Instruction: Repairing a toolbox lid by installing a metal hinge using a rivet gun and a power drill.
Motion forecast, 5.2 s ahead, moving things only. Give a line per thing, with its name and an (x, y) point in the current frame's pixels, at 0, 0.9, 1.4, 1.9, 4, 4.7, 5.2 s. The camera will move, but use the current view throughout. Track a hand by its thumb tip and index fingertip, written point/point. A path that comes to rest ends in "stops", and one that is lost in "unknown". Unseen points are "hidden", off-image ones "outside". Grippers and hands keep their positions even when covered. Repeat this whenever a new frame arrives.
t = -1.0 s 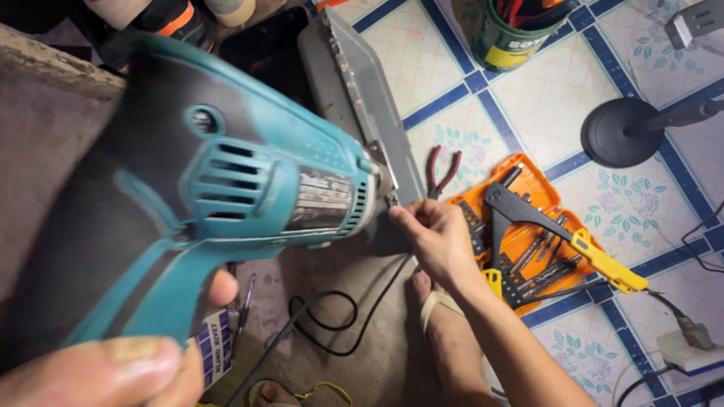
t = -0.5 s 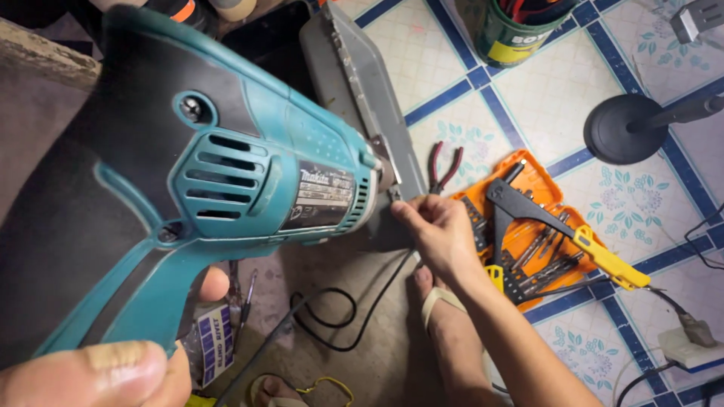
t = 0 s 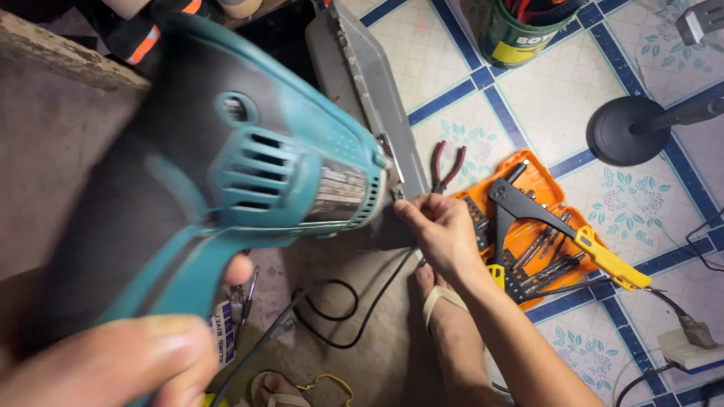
teal and black power drill: (243, 181) (244, 177) (224, 170) (235, 167) hidden (247, 294) (277, 292)
gray toolbox lid with metal hinge: (370, 104) (370, 103) (367, 105) (371, 105) (361, 126) stops
left hand: (163, 346)/(205, 314) (178, 322)/(193, 321) (169, 316)/(196, 283) (165, 313)/(177, 290) unknown

